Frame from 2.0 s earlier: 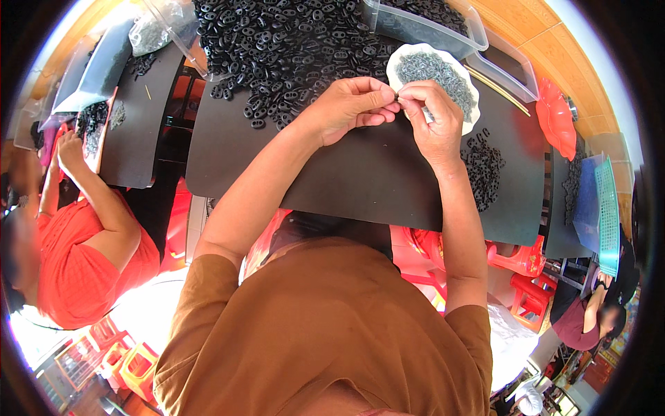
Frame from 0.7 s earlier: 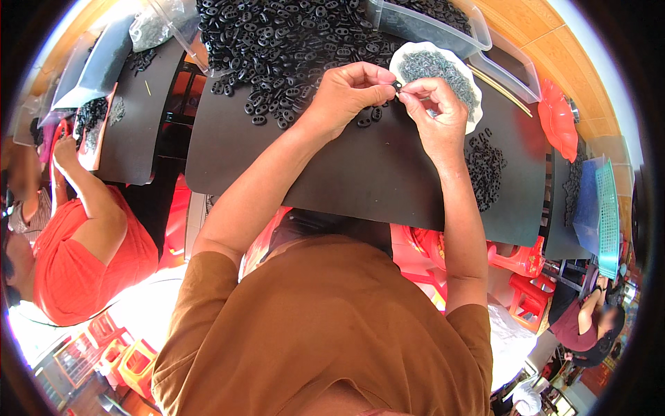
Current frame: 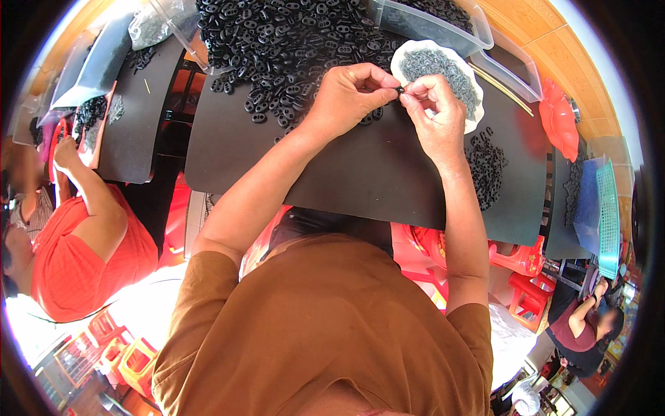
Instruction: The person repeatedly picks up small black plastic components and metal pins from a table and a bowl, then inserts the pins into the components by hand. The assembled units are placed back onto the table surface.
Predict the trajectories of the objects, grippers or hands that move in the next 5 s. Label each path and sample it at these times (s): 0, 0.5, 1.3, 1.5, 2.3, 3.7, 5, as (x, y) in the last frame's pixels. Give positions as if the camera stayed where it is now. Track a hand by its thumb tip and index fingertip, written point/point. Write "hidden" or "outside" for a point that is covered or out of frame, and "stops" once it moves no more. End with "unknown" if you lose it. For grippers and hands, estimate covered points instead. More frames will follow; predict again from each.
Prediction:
left hand: (393, 93)/(394, 87) (391, 89)/(391, 81) (392, 91)/(392, 82) (392, 89)/(392, 80) (389, 96)/(393, 90) (381, 111)/(384, 98) (384, 110)/(390, 97)
right hand: (402, 95)/(412, 89) (400, 93)/(406, 86) (403, 92)/(401, 98) (403, 89)/(402, 96) (396, 97)/(398, 89) (405, 107)/(408, 103) (405, 104)/(408, 100)

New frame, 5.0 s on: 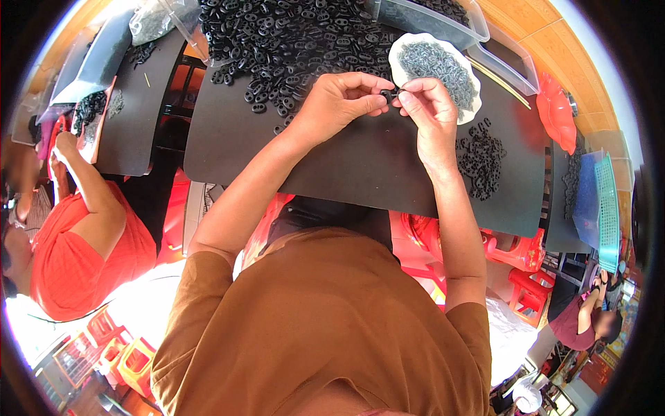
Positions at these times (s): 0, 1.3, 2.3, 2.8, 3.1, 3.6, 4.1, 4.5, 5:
small black plastic insert: (397, 92) (394, 94) (396, 92) (393, 95) (392, 92) (385, 102) hidden hidden hidden
black oval two-hole plastic housing: (387, 96) (381, 92) (383, 94) (382, 91) (384, 92) (380, 99) (380, 120) stops
left hand: (382, 99)/(388, 87) (373, 92)/(384, 80) (379, 98)/(387, 88) (376, 92)/(385, 82) (378, 93)/(386, 84) (374, 104)/(378, 92) (372, 122)/(377, 115) (367, 117)/(373, 110) (366, 117)/(371, 110)
right hand: (403, 93)/(406, 90) (397, 96)/(402, 93) (403, 94)/(407, 91) (396, 98)/(401, 95) (394, 99)/(399, 96) (382, 110)/(387, 104) (378, 126)/(386, 116) stops

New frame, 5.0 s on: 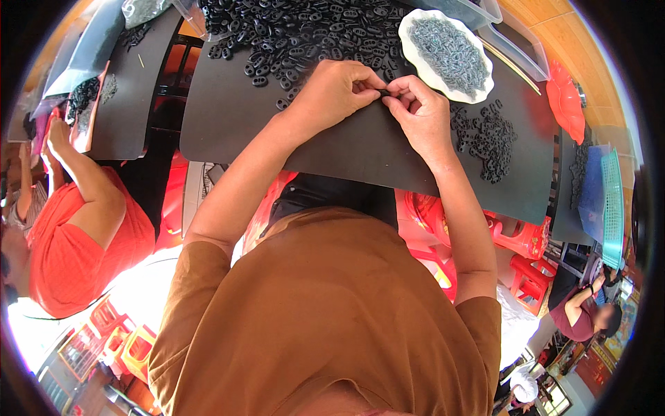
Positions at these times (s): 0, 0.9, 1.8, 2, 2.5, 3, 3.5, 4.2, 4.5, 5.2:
left hand: (374, 92)/(380, 84) (376, 93)/(380, 85) (374, 95)/(379, 89) (373, 94)/(378, 89) (370, 80)/(376, 75) (376, 79)/(382, 75) (377, 69)/(382, 61) (388, 58)/(385, 56) (394, 57)/(398, 62) (380, 82)/(388, 81)
right hand: (386, 100)/(391, 89) (388, 99)/(392, 91) (388, 99)/(394, 96) (387, 100)/(394, 97) (403, 80)/(409, 86) (429, 31)/(431, 22) (437, 66)/(433, 62) (436, 56)/(438, 51) (438, 61)/(438, 55) (367, 119)/(353, 105)

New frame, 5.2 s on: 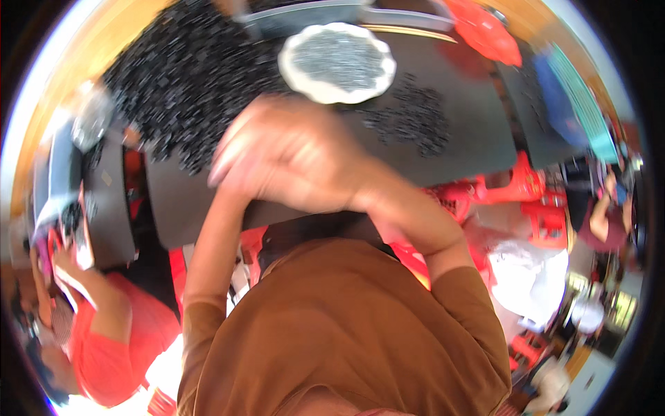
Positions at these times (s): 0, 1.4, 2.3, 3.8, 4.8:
left hand: (285, 122)/(292, 117) (284, 123)/(290, 118) (288, 124)/(293, 120) (289, 121)/(289, 112) (325, 74)/(326, 74)
right hand: (238, 181)/(230, 174) outside outside (343, 72)/(341, 69) (336, 66)/(334, 62)

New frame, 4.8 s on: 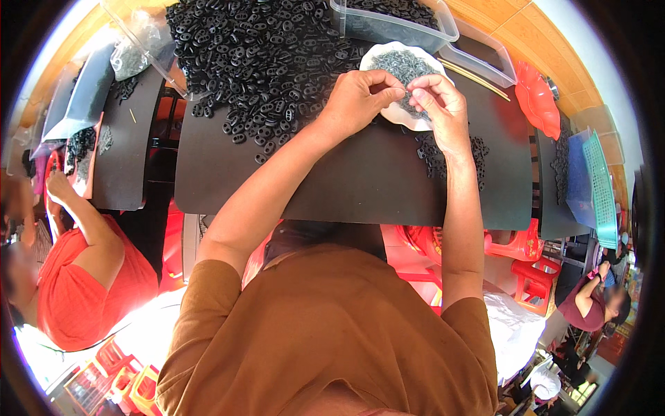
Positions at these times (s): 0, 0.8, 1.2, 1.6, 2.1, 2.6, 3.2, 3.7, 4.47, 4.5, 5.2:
small black plastic insert: hidden (350, 133) hidden hidden hidden (362, 115) stops
left hand: (400, 94)/(400, 94) (352, 138)/(352, 126) (346, 140)/(349, 138) (341, 160)/(356, 147) (344, 154)/(349, 147) (357, 112)/(362, 109) (355, 115)/(355, 107) (356, 115)/(357, 107) (356, 121)/(356, 115) (356, 122)/(356, 115) (354, 113)/(355, 106)
right hand: (413, 91)/(412, 87) (403, 92)/(404, 93) (394, 98)/(392, 91) (396, 96)/(394, 90) (402, 94)/(400, 87) (376, 111)/(376, 109) (369, 114)/(372, 110) (369, 114)/(373, 110) (365, 117)/(369, 112) (365, 117)/(369, 112) (368, 111)/(372, 109)

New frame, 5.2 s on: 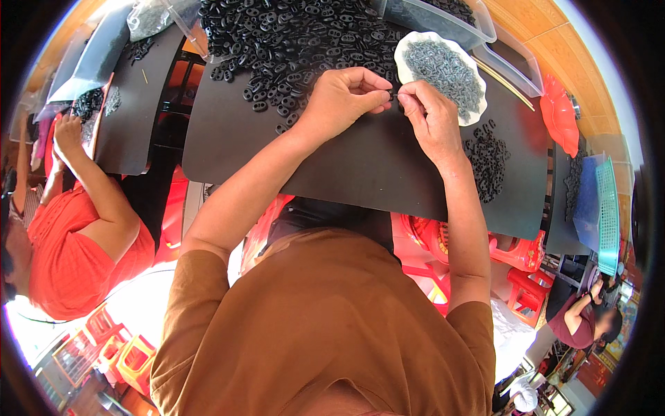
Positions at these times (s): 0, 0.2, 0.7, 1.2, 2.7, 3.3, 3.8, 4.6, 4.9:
black oval two-hole plastic housing: hidden hidden hidden hidden (385, 87) (388, 90) (388, 94) (381, 109) (386, 110)
left hand: (385, 96)/(386, 89) (385, 95)/(387, 90) (389, 94)/(391, 88) (394, 112)/(403, 101) (378, 90)/(383, 80) (379, 92)/(384, 81) (379, 96)/(384, 86) (371, 105)/(378, 101) (377, 108)/(383, 103)
right hand: (401, 96)/(405, 95) (401, 96)/(405, 97) (400, 94)/(402, 96) (440, 78)/(442, 79) (401, 99)/(399, 95) (398, 103)/(402, 93) (393, 105)/(399, 95) (384, 114)/(390, 105) (388, 116)/(394, 106)

